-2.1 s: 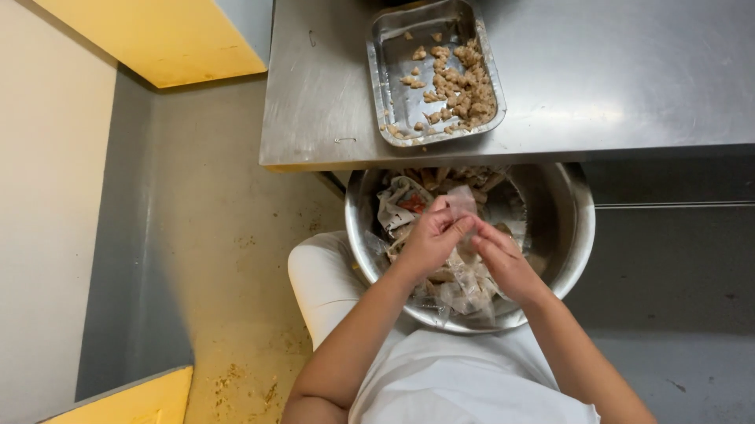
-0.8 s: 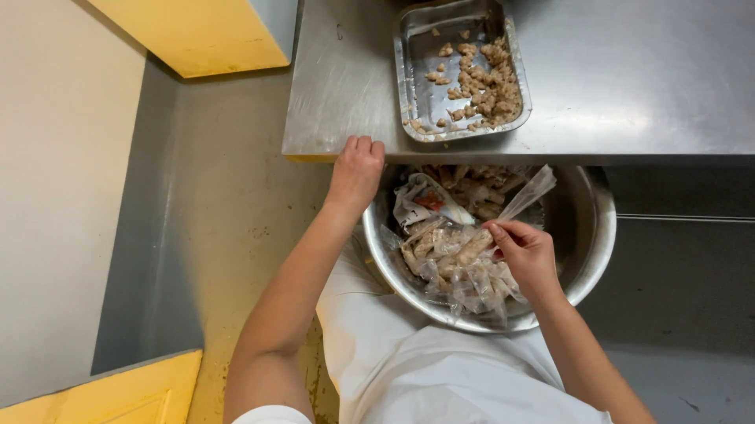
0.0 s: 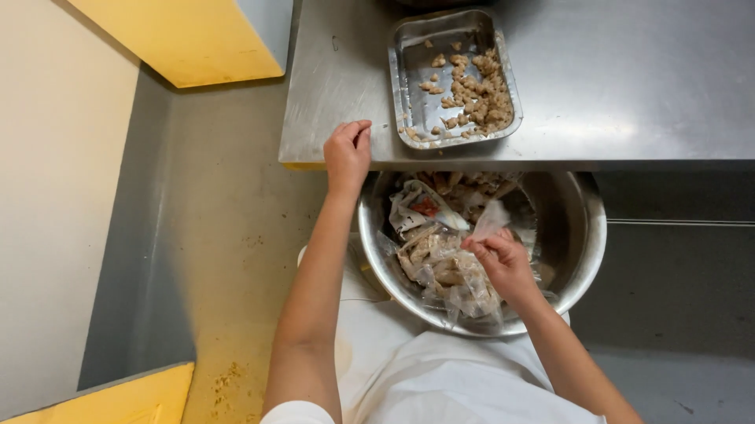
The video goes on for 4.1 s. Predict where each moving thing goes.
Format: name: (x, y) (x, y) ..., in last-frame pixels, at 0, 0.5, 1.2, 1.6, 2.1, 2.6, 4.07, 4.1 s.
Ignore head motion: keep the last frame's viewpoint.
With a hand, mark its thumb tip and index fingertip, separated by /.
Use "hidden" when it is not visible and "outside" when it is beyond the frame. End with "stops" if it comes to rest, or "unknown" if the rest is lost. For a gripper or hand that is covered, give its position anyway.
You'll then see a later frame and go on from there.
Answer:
sausage in clear plastic sleeve: (484, 233) (454, 224) (455, 254) (454, 263) (466, 250) (483, 258) hidden hidden
white cloth with orange and blue print: (421, 207) (421, 207) (421, 207) (421, 207) (421, 207) (422, 201) (401, 199) (401, 199)
left hand: (367, 132)/(370, 126) (469, 253)/(473, 263) (451, 256)/(450, 257) (449, 260)/(452, 254) (462, 246)/(463, 245) (454, 230)/(455, 227) (465, 236)/(467, 226) (466, 227)/(469, 218)
right hand: (468, 245)/(463, 249) (474, 216)/(471, 220) (457, 255)/(455, 249) (452, 260)/(454, 250) (474, 249)/(467, 242) (484, 242)/(474, 243) (480, 239)/(481, 227) (480, 243)/(482, 230)

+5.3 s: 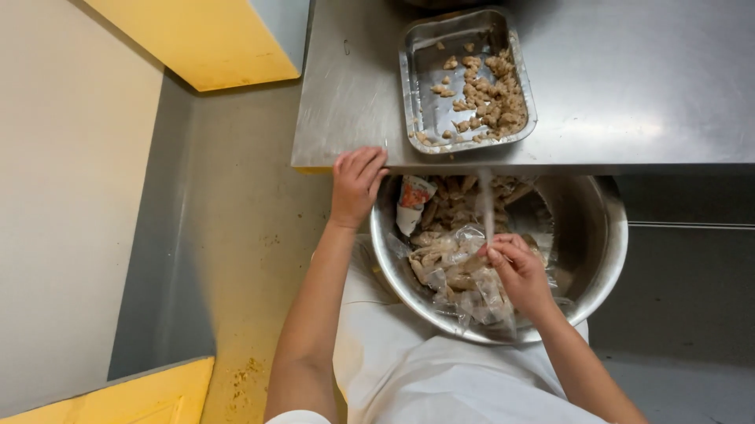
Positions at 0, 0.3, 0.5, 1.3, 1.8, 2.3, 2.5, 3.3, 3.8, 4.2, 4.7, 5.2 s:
sausage in clear plastic sleeve: (481, 256) (480, 254) (487, 261) (488, 241) (476, 244) (475, 246) (471, 252) (472, 270) (456, 265) (479, 236) hidden hidden
sausage in clear plastic sleeve: hidden hidden hidden hidden hidden hidden hidden (531, 249) (531, 249) (531, 241) (531, 233) (509, 258)
white cloth with orange and blue print: (412, 203) (412, 203) (412, 203) (412, 203) (412, 203) (412, 203) (412, 203) (412, 203) (457, 221) (455, 217) (458, 223) (458, 223)
metal safety pin: (446, 200) (471, 227) (458, 216) (388, 159) stops
left hand: (388, 170)/(386, 154) (466, 232)/(471, 238) (479, 236)/(471, 247) (482, 237)/(468, 220) (467, 225)/(472, 232) (470, 248)/(467, 251) (464, 257)/(461, 255) (459, 228)/(463, 223) (458, 236)/(466, 246) (490, 238)/(480, 220) (522, 253)/(528, 238) (513, 234)/(525, 233)
right hand: (488, 253)/(480, 255) (492, 236)/(489, 235) (496, 234)/(492, 235) (485, 241)/(485, 249) (483, 240)/(485, 240) (478, 246)/(476, 241) (475, 253)/(478, 243) (470, 245)/(460, 247) (456, 255)/(452, 255) (481, 228)/(475, 217) (531, 235)/(534, 221) (502, 265)/(500, 246)

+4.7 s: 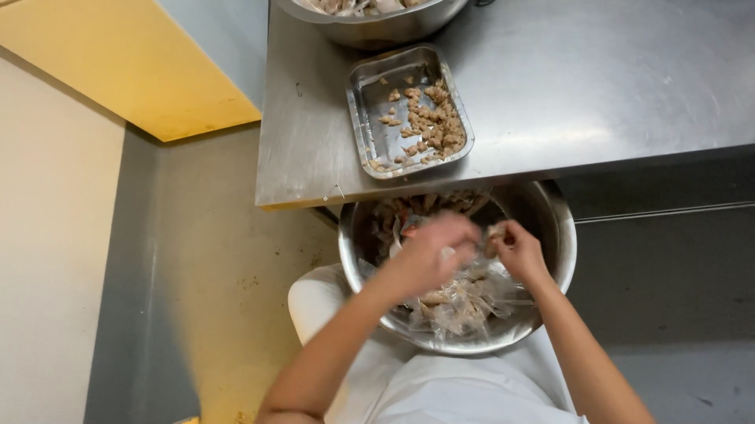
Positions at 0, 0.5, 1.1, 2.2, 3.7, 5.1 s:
sausage in clear plastic sleeve: (493, 240) (470, 265) (445, 268) (447, 270) (451, 254) (436, 273)
left hand: (477, 258)/(481, 244) (467, 242)/(477, 240) (440, 240)/(445, 262) (343, 198)/(336, 199) (419, 238)/(419, 205) (430, 273)/(435, 265)
right hand: (494, 242)/(495, 228) (468, 273)/(464, 256) (454, 267)/(436, 263) (452, 269)/(444, 276) (450, 250)/(450, 258) (436, 270)/(441, 260)

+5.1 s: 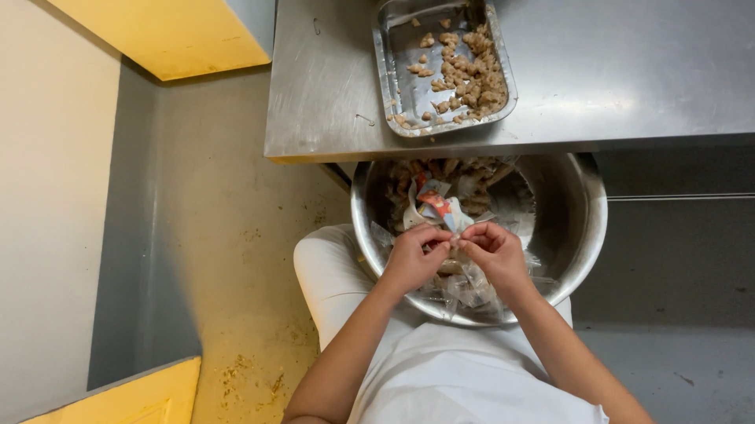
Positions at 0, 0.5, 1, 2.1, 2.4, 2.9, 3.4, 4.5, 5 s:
sausage in clear plastic sleeve: (455, 246) (463, 241) (479, 259) hidden hidden hidden hidden hidden hidden
sausage in clear plastic sleeve: hidden hidden hidden hidden hidden (483, 251) (445, 243) (469, 245) (476, 241)
white cloth with orange and blue print: (435, 208) (435, 208) (427, 194) (403, 193) stops
metal safety pin: (365, 119) (365, 119) (365, 119) (365, 119) (365, 119) (365, 119) (365, 119) (356, 149) hidden
left hand: (448, 245)/(453, 237) (455, 244)/(453, 242) (446, 226)/(441, 221) (434, 132)/(436, 101) (462, 235)/(465, 229) (485, 214)/(494, 222) (430, 199)/(436, 217) (345, 160)/(357, 146) (459, 224)/(466, 226)
right hand: (455, 243)/(460, 232) (466, 244)/(467, 228) (477, 239)/(471, 236) (491, 198)/(489, 182) (488, 216)/(494, 204) (478, 254)/(469, 234) (453, 246)/(448, 257) (483, 235)/(475, 236) (489, 213)/(484, 216)

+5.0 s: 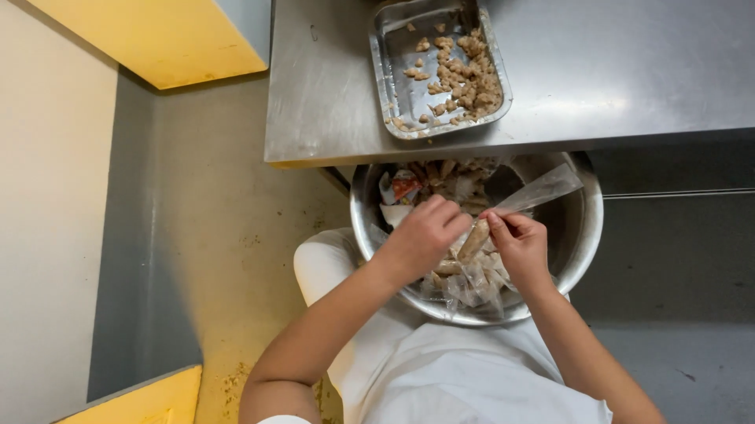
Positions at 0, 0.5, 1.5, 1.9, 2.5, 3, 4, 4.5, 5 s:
sausage in clear plastic sleeve: (474, 240) (484, 229) (473, 261) (463, 251) (536, 236) (457, 246) (456, 264) (452, 261) (463, 255)
white cloth with orange and blue print: (399, 194) (399, 194) (399, 194) (399, 194) (399, 194) (399, 194) (399, 194) (399, 194) (409, 183)
left hand: (457, 223)/(464, 225) (472, 233)/(469, 244) (449, 214)/(459, 213) (455, 254)/(457, 245) (406, 131)/(426, 117) (465, 233)/(474, 249) (452, 268)/(449, 264) (444, 261)/(444, 258) (417, 203)/(414, 202)
right hand: (487, 212)/(481, 215) (486, 213)/(481, 226) (472, 239)/(462, 246) (460, 250)/(462, 259) (547, 238)/(536, 253) (450, 229)/(453, 227) (460, 263)/(463, 254) (456, 260)/(450, 255) (461, 232)/(453, 232)

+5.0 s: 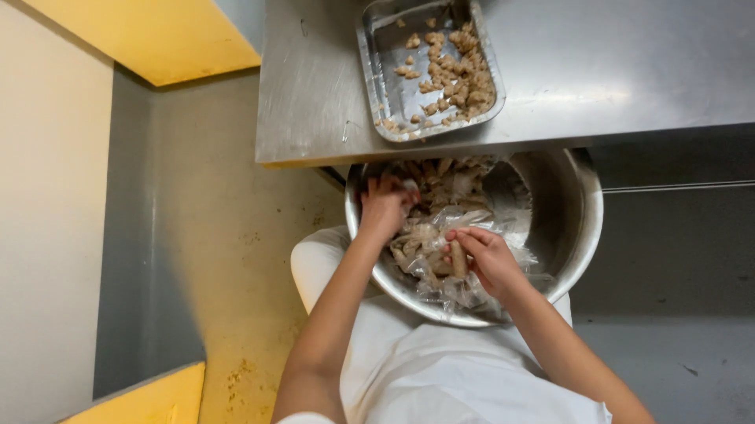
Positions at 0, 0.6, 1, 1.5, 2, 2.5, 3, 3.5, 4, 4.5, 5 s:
sausage in clear plastic sleeve: (458, 258) (442, 283) (460, 247) hidden hidden hidden hidden hidden hidden hidden hidden
sausage in clear plastic sleeve: hidden hidden hidden (469, 223) (480, 217) (464, 267) (458, 243) (461, 242) (480, 253) (479, 235) (446, 259)
white cloth with orange and blue print: (401, 187) (416, 245) (407, 249) (397, 258) stops
metal safety pin: (344, 131) (344, 131) (344, 131) (344, 131) (344, 131) (344, 131) (354, 158) (374, 160) (398, 164) (348, 128) (348, 128)
left hand: (411, 206)/(408, 204) (425, 258)/(429, 273) (459, 270)/(470, 237) (466, 240)/(467, 235) (481, 216)/(482, 221) (425, 170)/(422, 178) (344, 160)/(349, 155) (453, 219)/(471, 216) (391, 162)/(395, 157) (410, 177)/(409, 178) (439, 232)/(444, 248)
right hand: (455, 235)/(447, 235) (445, 278)/(441, 286) (492, 227)/(482, 206) (474, 219)/(471, 223) (496, 216)/(480, 197) (469, 251)/(465, 269) (480, 228)/(472, 229) (474, 215)/(470, 211) (486, 216)/(478, 225) (474, 230)/(474, 236) (459, 239)/(458, 235)

